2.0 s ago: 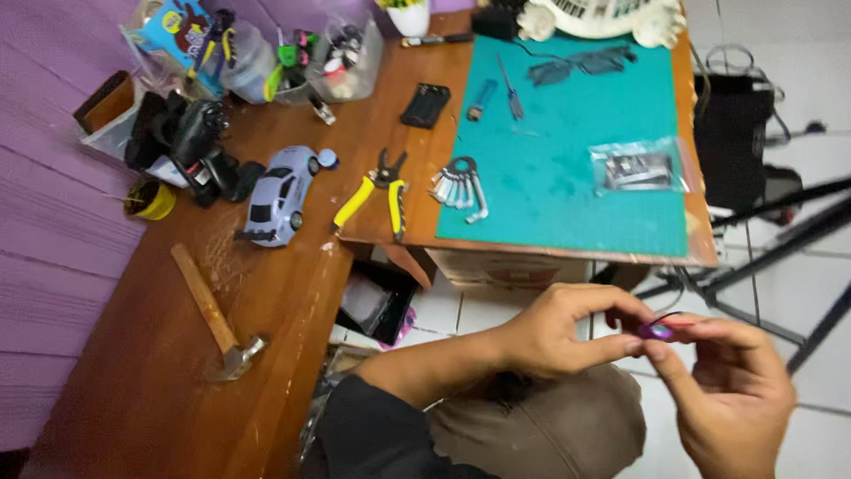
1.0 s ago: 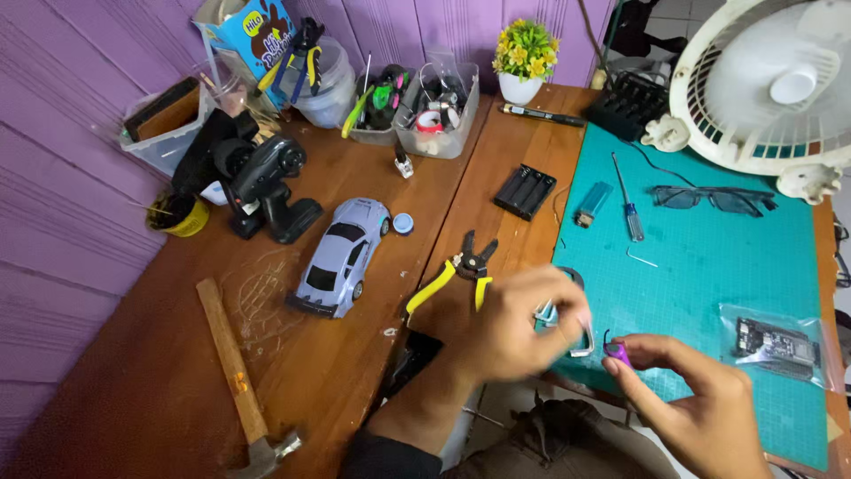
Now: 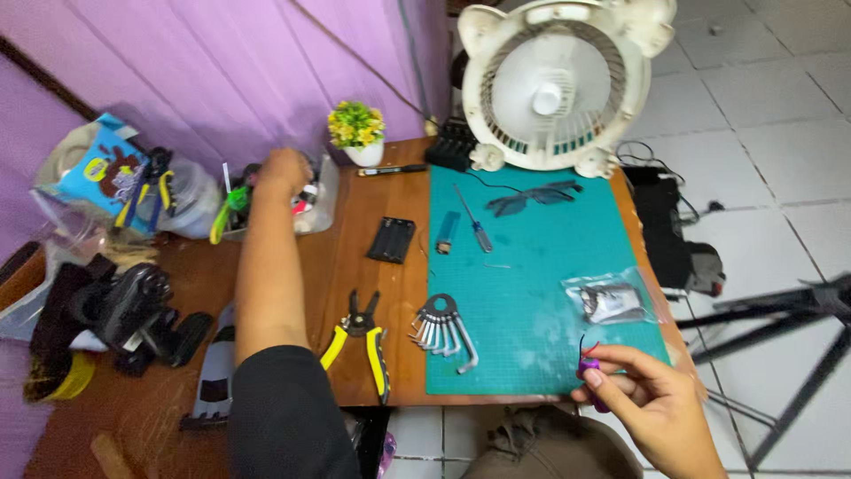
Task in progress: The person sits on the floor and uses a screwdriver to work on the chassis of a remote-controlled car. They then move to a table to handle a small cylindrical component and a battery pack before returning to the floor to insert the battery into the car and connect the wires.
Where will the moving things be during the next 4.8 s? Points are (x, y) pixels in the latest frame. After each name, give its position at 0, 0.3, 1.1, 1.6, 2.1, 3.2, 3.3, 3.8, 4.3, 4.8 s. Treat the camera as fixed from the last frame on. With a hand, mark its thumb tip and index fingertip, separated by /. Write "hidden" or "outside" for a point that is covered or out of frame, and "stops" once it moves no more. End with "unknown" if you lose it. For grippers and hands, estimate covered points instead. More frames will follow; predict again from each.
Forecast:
purple cylindrical battery with wires: (592, 375) (615, 406) (664, 420) (763, 478) outside outside outside outside outside outside
small silver motor with blue cap: hidden hidden hidden (515, 261) outside outside outside outside outside outside
left hand: (306, 167)/(303, 165) (269, 146)/(269, 145) (293, 180)/(285, 195) (511, 284)/(517, 258) outside outside outside outside outside outside
right hand: (597, 380)/(589, 356) (618, 411)/(611, 391) (664, 426)/(657, 406) (733, 466)/(712, 438) outside outside outside outside outside outside

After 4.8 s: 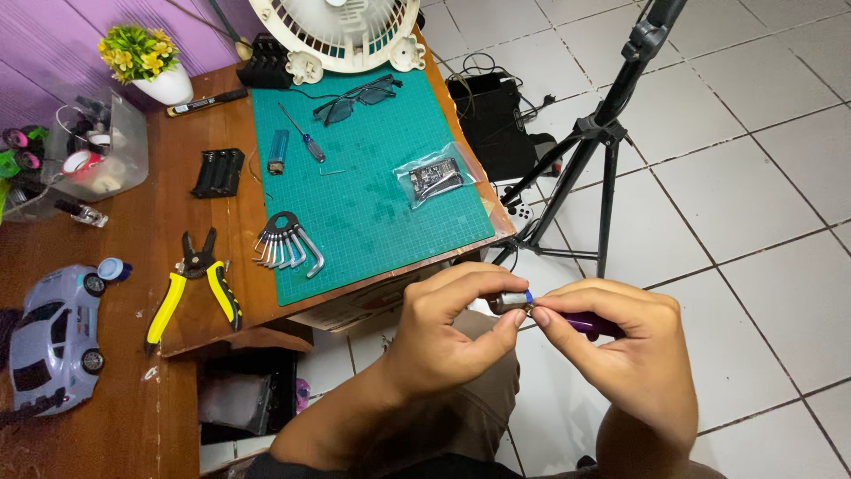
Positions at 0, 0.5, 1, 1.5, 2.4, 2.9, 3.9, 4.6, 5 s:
purple cylindrical battery with wires: (592, 325) (579, 318) (578, 296) (566, 283) (565, 283) (560, 284) (565, 286) (563, 294) (523, 279)
small silver motor with blue cap: (512, 299) (513, 290) (506, 281) (505, 276) (510, 276) (506, 274) (505, 277) (501, 279) (409, 258)
left hand: (517, 318)/(520, 282) (519, 305)/(518, 272) (513, 292)/(509, 261) (511, 289)/(507, 259) (516, 285)/(510, 259) (511, 284)/(505, 259) (510, 290)/(506, 259) (509, 295)/(504, 264) (421, 266)/(411, 246)
right hand: (538, 311)/(542, 300) (537, 302)/(541, 286) (534, 286)/(534, 278) (530, 284)/(532, 279) (532, 279)/(535, 276) (529, 283)/(528, 273) (529, 278)/(532, 271) (529, 288)/(531, 279) (503, 280)/(500, 267)

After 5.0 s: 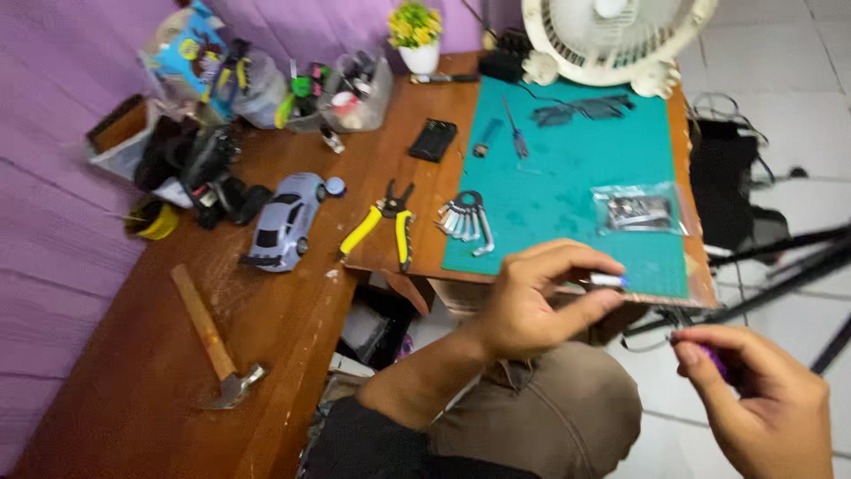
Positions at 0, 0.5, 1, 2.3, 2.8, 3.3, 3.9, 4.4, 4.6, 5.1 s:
purple cylindrical battery with wires: (711, 359) (662, 311) (685, 256) hidden hidden hidden hidden hidden hidden hidden
white battery with green lettering: hidden hidden hidden hidden (332, 55) outside outside outside outside outside
left hand: (617, 294)/(615, 270) (355, 82)/(349, 80) (574, 243)/(606, 206) (359, 116)/(349, 101) (358, 50)/(338, 41) outside outside outside outside outside
right hand: (683, 349)/(685, 334) (644, 314)/(647, 291) (678, 245)/(694, 238) (719, 379)/(730, 362) (800, 461)/(817, 449) outside outside outside outside outside

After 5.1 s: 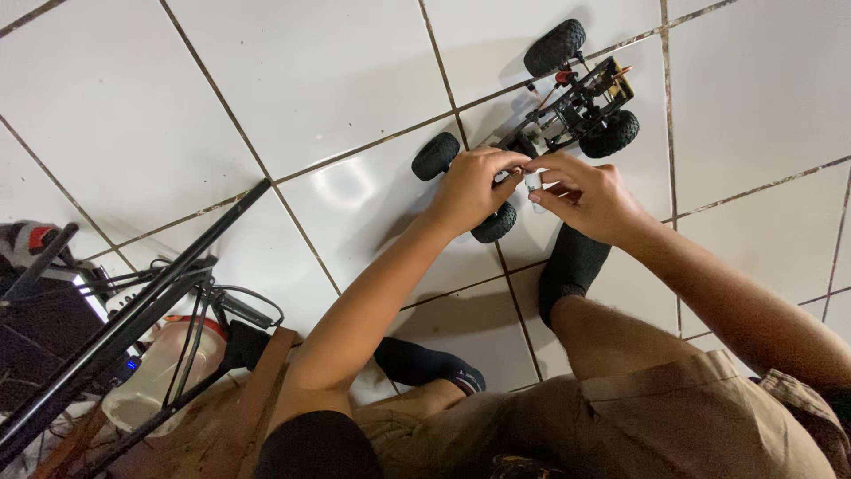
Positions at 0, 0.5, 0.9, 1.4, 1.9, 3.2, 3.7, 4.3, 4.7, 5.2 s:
white battery with green lettering: (535, 188) (539, 173) (535, 174) (529, 189) (512, 207) (498, 224) (494, 223) (505, 195) (505, 194) (538, 165)
black four-wheeled RC car chassis: (532, 133) (532, 133) (535, 134) (512, 157) (507, 157) (508, 159) (507, 159) (506, 158) (519, 151) (545, 133)
left hand: (521, 175)/(527, 158) (518, 212)/(511, 200) (520, 207)/(514, 197) (486, 234)/(481, 223) (468, 230)/(464, 219) (477, 239)/(474, 229) (477, 241)/(477, 232) (490, 235)/(485, 225) (491, 228)/(482, 219) (519, 200)/(512, 194)
right hand: (534, 197)/(535, 164) (544, 170)/(545, 149) (541, 168)/(545, 153) (532, 187)/(534, 166) (518, 226)/(501, 194) (503, 227)/(491, 186) (499, 229)/(488, 194) (514, 198)/(516, 173) (513, 195)/(517, 170) (548, 165)/(553, 141)

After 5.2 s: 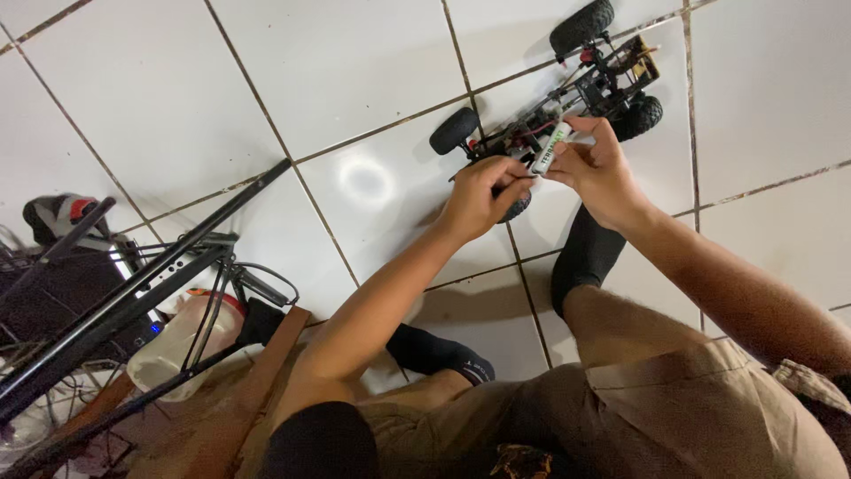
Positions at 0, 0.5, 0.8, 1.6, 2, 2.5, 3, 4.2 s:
white battery with green lettering: (551, 149) (542, 139) (538, 139) (542, 140) (594, 107) (595, 104) (593, 100) (659, 60)
black four-wheeled RC car chassis: (556, 112) (553, 111) (551, 113) (562, 104) (604, 74) (605, 71) (605, 71) (675, 26)
left hand: (529, 182)/(522, 175) (515, 183)/(511, 175) (524, 182)/(517, 175) (521, 169)/(517, 166) (554, 141)/(557, 131) (570, 134)/(571, 115) (580, 126)/(574, 121) (644, 93)/(636, 87)
right hand: (561, 149)/(566, 125) (549, 137)/(560, 117) (544, 135)/(554, 116) (550, 135)/(559, 116) (609, 101)/(613, 84) (608, 96)/(609, 81) (611, 91)/(607, 82) (682, 46)/(675, 36)

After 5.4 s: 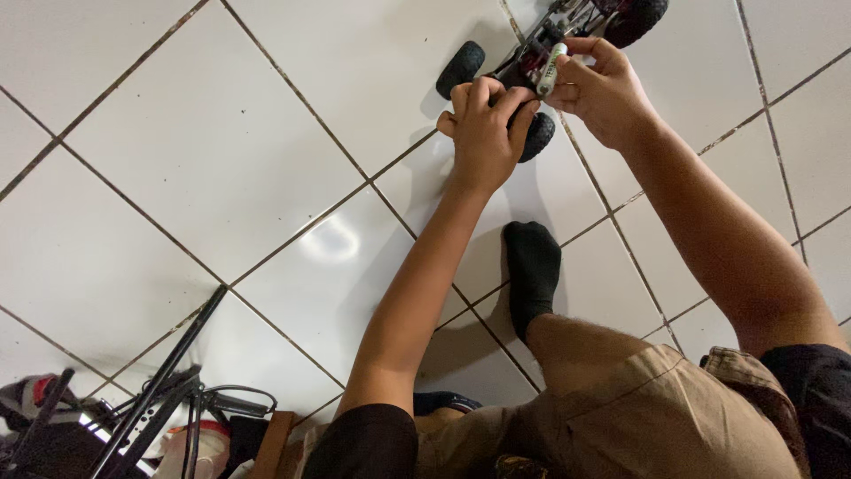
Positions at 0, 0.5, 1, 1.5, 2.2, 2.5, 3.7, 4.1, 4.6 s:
white battery with green lettering: (551, 71) (558, 60) (567, 50) (583, 26) (591, 11) (561, 48) (450, 221) (453, 225) (445, 234)
black four-wheeled RC car chassis: (548, 47) (555, 41) (568, 23) (580, 0) (571, 6) (552, 40) (445, 202) (447, 199) (442, 206)
left hand: (535, 105)/(531, 101) (549, 90)/(542, 86) (555, 81)/(547, 80) (559, 56)/(557, 46) (561, 77)/(533, 12) (530, 111)/(505, 65) (447, 290)/(446, 279) (446, 288)/(445, 277) (436, 284)/(427, 277)
right hand: (563, 56)/(562, 44) (575, 45)/(568, 35) (583, 34)/(577, 26) (600, 12)/outside outside (575, 35)/(572, 19) (453, 219)/(452, 201) (456, 223)/(456, 202) (448, 231)/(451, 209)

